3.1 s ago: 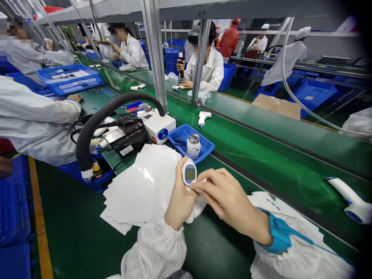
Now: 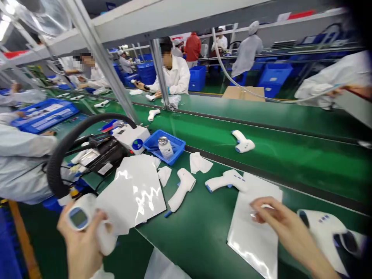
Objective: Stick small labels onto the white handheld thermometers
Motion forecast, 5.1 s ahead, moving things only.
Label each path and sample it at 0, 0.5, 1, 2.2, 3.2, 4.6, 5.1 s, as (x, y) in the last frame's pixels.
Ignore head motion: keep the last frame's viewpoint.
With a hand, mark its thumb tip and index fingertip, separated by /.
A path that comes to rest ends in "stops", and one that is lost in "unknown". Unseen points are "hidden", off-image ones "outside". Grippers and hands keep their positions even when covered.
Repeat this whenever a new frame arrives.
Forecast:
white and blue thermometer: (86, 217) (246, 207) (247, 209) (248, 208) (247, 210) hidden (183, 178)
white and blue thermometer: (243, 143) (243, 143) (243, 143) (243, 143) (243, 143) (188, 128) (212, 155)
small clear label: (253, 215) (249, 211) (249, 205) (250, 206) (249, 207) hidden (184, 172)
left hand: (111, 208)/(78, 201) (262, 218)/(246, 183) (257, 218)/(240, 183) (250, 211)/(241, 186) (252, 229)/(247, 189) unknown
right hand: (257, 207)/(255, 210) (253, 216)/(250, 218) (253, 202)/(254, 205) (255, 203)/(257, 206) (253, 195)/(248, 193) (186, 134)/(190, 130) (210, 156)/(214, 151)

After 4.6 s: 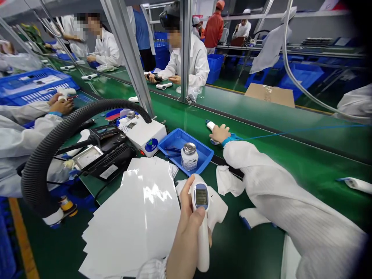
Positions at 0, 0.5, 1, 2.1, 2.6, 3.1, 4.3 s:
white and blue thermometer: (213, 130) (251, 175) (232, 180) stops
small clear label: hidden (242, 220) outside outside outside hidden outside
right hand: (209, 136)/(214, 132) (249, 176)/(253, 170) outside/(369, 278) unknown

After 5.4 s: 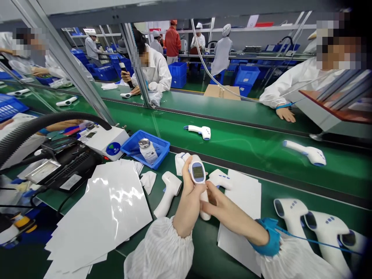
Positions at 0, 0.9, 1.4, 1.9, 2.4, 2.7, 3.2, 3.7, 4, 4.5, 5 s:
white and blue thermometer: (198, 177) (233, 126) stops
white and blue thermometer: (201, 131) (191, 133) (219, 194) (234, 196) (233, 196) (227, 189) (205, 216) (156, 278) (225, 250) (249, 230) (247, 223)
white and blue thermometer: (309, 153) (309, 153) (287, 143) (341, 196) outside stops
blank white backing sheet: (241, 215) (241, 215) (241, 215) (241, 215) (241, 215) (239, 215) (187, 203) (138, 192) stops
left hand: (204, 183)/(189, 159) (166, 168)/(175, 166) (227, 204)/(195, 166) (230, 204)/(203, 167) (230, 190)/(217, 170) (227, 185)/(214, 166) unknown
right hand: (197, 199)/(195, 191) (190, 139)/(188, 132) (287, 138)/(291, 136) unknown

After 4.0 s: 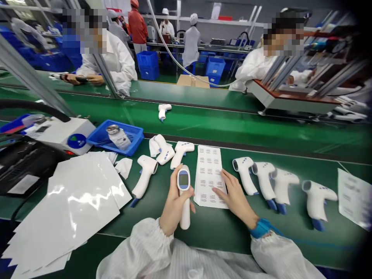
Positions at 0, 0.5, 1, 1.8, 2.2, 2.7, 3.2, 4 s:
white and blue thermometer: (184, 188) (206, 178) (207, 175) (139, 177) (122, 175) (144, 163) (152, 163) (143, 163)
white wiping cloth: (155, 146) (155, 146) (155, 146) (156, 147) (147, 138) (166, 174) (173, 174) (168, 179)
small clear label: hidden hidden (219, 196) (160, 180) (148, 179) hidden hidden hidden
left hand: (193, 184)/(179, 164) (212, 180)/(201, 164) (212, 178)/(202, 164) (160, 178)/(141, 163) (148, 176)/(129, 161) (165, 174)/(150, 150) (168, 170)/(154, 150) (162, 169)/(146, 151)
right hand: (214, 186)/(219, 171) (221, 179)/(219, 180) (223, 196)/(224, 200) (152, 141)/(153, 141) (151, 131)/(156, 138) (154, 169)/(147, 172) (164, 160)/(160, 160) (157, 165)/(156, 167)

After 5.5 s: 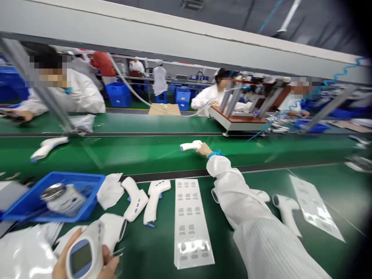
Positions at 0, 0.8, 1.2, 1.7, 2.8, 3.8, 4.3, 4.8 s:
white and blue thermometer: hidden (158, 236) (168, 233) (178, 229) (181, 237) (181, 239) (178, 237) (176, 234)
white and blue thermometer: (193, 146) (249, 187) (306, 230) (306, 230) (306, 230) (306, 230) (306, 230) hidden

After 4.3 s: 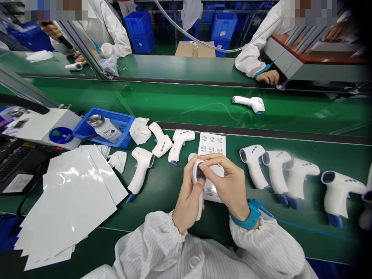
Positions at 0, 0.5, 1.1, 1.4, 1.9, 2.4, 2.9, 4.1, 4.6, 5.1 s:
white and blue thermometer: (198, 175) (195, 173) (187, 164) (185, 164) (184, 163) (188, 176) (192, 175) (228, 86) stops
white and blue thermometer: (251, 103) (251, 103) (251, 103) (251, 103) (251, 103) (251, 103) (251, 103) (188, 92) (208, 168) (204, 169)
small clear label: (201, 172) (200, 173) (197, 169) (195, 169) (194, 168) (189, 167) (194, 170) hidden hidden hidden
left hand: (202, 175)/(195, 157) (196, 171)/(197, 162) (191, 170)/(189, 157) (191, 170)/(189, 157) (190, 169)/(186, 156) (192, 170)/(187, 153) (200, 191)/(193, 156) unknown
right hand: (203, 165)/(203, 168) (204, 163)/(202, 165) (203, 167)/(206, 169) (201, 169)/(203, 174) (197, 172)/(200, 173) (199, 166)/(202, 158) (193, 168)/(194, 156) (189, 91)/(191, 88) (204, 160)/(204, 153) (207, 165)/(197, 152)

